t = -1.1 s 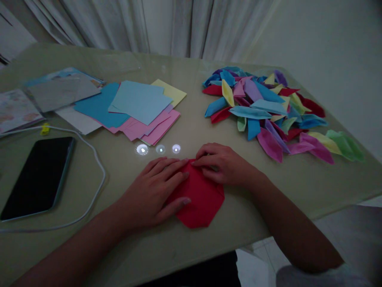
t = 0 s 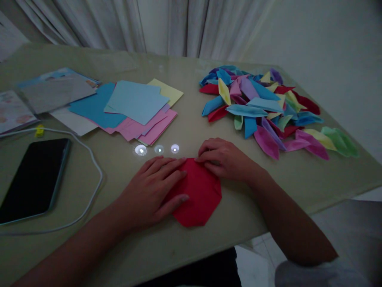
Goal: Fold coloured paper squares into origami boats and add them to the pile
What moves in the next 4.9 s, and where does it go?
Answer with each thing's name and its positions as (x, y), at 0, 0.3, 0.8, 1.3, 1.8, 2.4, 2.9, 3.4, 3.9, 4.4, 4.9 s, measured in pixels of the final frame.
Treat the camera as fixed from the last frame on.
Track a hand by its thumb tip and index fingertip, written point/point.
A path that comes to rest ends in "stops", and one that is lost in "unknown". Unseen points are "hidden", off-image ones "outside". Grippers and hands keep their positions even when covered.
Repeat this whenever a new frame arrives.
red origami paper: (196, 194) (196, 194) (189, 196) (198, 178) (192, 164) (181, 155) (186, 156) (186, 158) (178, 188) (184, 197) (190, 177)
left hand: (186, 195)/(187, 175) (186, 195)/(187, 176) (163, 172)/(180, 165) (170, 175)/(175, 174) (169, 162)/(169, 160) (161, 153)/(159, 149) (172, 159)/(166, 159) (172, 159)/(171, 161) (181, 173)/(183, 170) (180, 168)/(180, 171) (178, 168)/(180, 172)
right hand: (203, 162)/(195, 165) (203, 160)/(196, 164) (189, 167)/(193, 161) (191, 162)/(193, 160) (198, 149)/(192, 147) (197, 148)/(202, 146) (202, 141)/(205, 134) (200, 142)/(204, 138) (190, 169)/(189, 157) (186, 173)/(187, 166) (187, 173)/(183, 172)

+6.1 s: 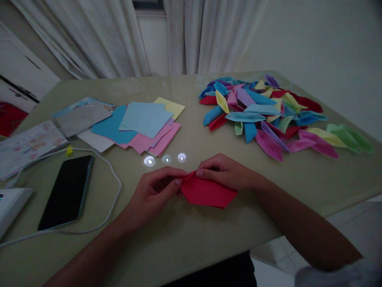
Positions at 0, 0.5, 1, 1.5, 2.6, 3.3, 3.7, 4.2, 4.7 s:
red origami paper: (207, 191) (206, 196) (210, 199) (211, 201) (213, 209) (204, 205) (192, 163) (180, 157) (179, 157)
left hand: (184, 179)/(189, 176) (187, 185)/(191, 181) (189, 182)/(188, 182) (190, 183)/(187, 184) (192, 185)/(191, 190) (192, 184)/(190, 187) (181, 172)/(177, 155) (177, 165)/(169, 154) (187, 176)/(179, 160)
right hand: (194, 175)/(199, 185) (195, 178)/(195, 182) (193, 177)/(195, 182) (191, 177)/(196, 185) (190, 184)/(194, 190) (191, 182)/(200, 190) (200, 149)/(203, 155) (198, 178)/(190, 171) (192, 185)/(189, 185)

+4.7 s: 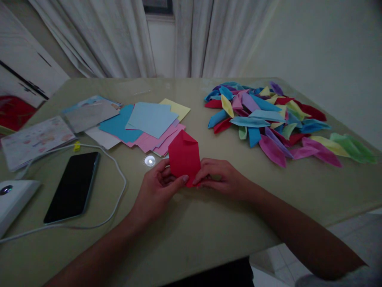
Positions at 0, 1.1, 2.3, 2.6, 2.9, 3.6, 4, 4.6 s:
red origami paper: (184, 159) (196, 155) (195, 156) (193, 158) (183, 155) (186, 157) (186, 157) (186, 193)
left hand: (192, 177)/(183, 161) (192, 178)/(183, 162) (196, 186)/(189, 165) (198, 184)/(195, 172) (192, 177)/(190, 168) (194, 180)/(192, 172) (194, 180)/(191, 172) (182, 166)/(178, 163)
right hand: (197, 186)/(193, 186) (193, 183)/(196, 180) (198, 177)/(203, 176) (198, 181)/(202, 178) (196, 181)/(205, 173) (194, 184)/(197, 183) (194, 177)/(199, 184) (192, 183)/(194, 185)

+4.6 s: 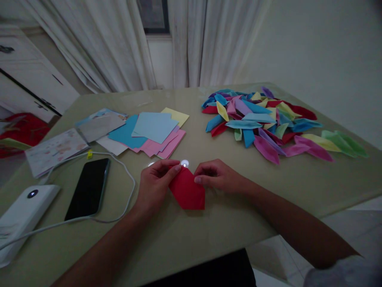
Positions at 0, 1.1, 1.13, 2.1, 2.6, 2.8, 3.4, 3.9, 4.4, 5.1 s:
red origami paper: (188, 190) (194, 175) (193, 175) (187, 170) (186, 175) (187, 172) (190, 176) (195, 184) (192, 186) (195, 183)
left hand: (183, 166)/(180, 164) (182, 169)/(182, 155) (183, 170)/(182, 156) (177, 165)/(177, 155) (175, 164)/(178, 158) (175, 165)/(175, 156) (174, 164)/(177, 162) (184, 173)/(182, 170) (184, 171)/(181, 166) (184, 171)/(183, 171)
right hand: (192, 180)/(195, 183) (195, 167)/(197, 164) (194, 168)/(196, 162) (186, 167)/(183, 158) (185, 156)/(182, 158) (191, 152)/(187, 154) (187, 155)/(185, 156) (184, 165)/(185, 163) (182, 171)/(182, 165) (183, 165)/(183, 160)

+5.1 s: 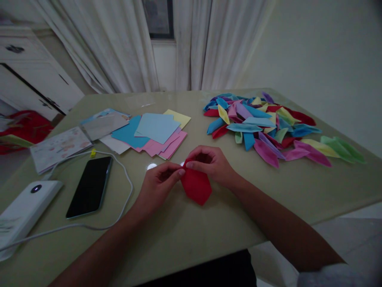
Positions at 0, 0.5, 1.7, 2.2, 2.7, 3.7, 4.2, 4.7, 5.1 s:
red origami paper: (196, 183) (194, 181) (197, 188) (191, 184) (182, 157) (177, 163) (179, 161) (176, 160) (174, 159)
left hand: (185, 171)/(185, 171) (185, 173)/(185, 170) (188, 172)/(188, 174) (184, 170)/(184, 171) (175, 160)/(171, 164) (180, 170)/(177, 151) (182, 173)/(176, 162) (175, 168)/(175, 159) (172, 168)/(173, 156)
right hand: (185, 165)/(185, 161) (187, 163)/(187, 162) (185, 163)/(182, 163) (183, 166)/(182, 165) (189, 154)/(192, 153) (182, 167)/(179, 151) (191, 152)/(188, 164) (185, 165)/(185, 166) (180, 175)/(182, 173)

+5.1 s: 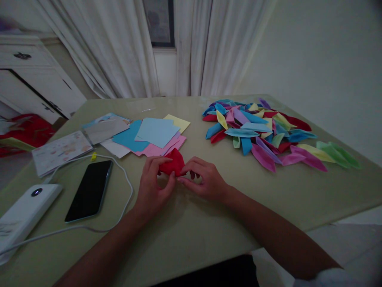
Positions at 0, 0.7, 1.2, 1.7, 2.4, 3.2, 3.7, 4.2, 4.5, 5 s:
red origami paper: (173, 163) (177, 162) (183, 161) (178, 165) (184, 167) (187, 175) (187, 176) (186, 174) (187, 175) (186, 183)
left hand: (171, 172)/(172, 161) (175, 173)/(170, 158) (182, 179)/(181, 166) (170, 168)/(165, 159) (170, 165)/(172, 167) (177, 168)/(180, 166) (175, 169)/(183, 164) (178, 171)/(173, 167) (178, 170)/(176, 169) (177, 169)/(174, 164)
right hand: (179, 179)/(181, 177) (179, 178)/(180, 172) (184, 170)/(182, 167) (184, 168)/(186, 167) (186, 167)/(186, 166) (187, 165)/(188, 165) (185, 167)/(188, 167) (186, 165)/(190, 166) (186, 166)/(190, 168) (187, 167)/(188, 161)

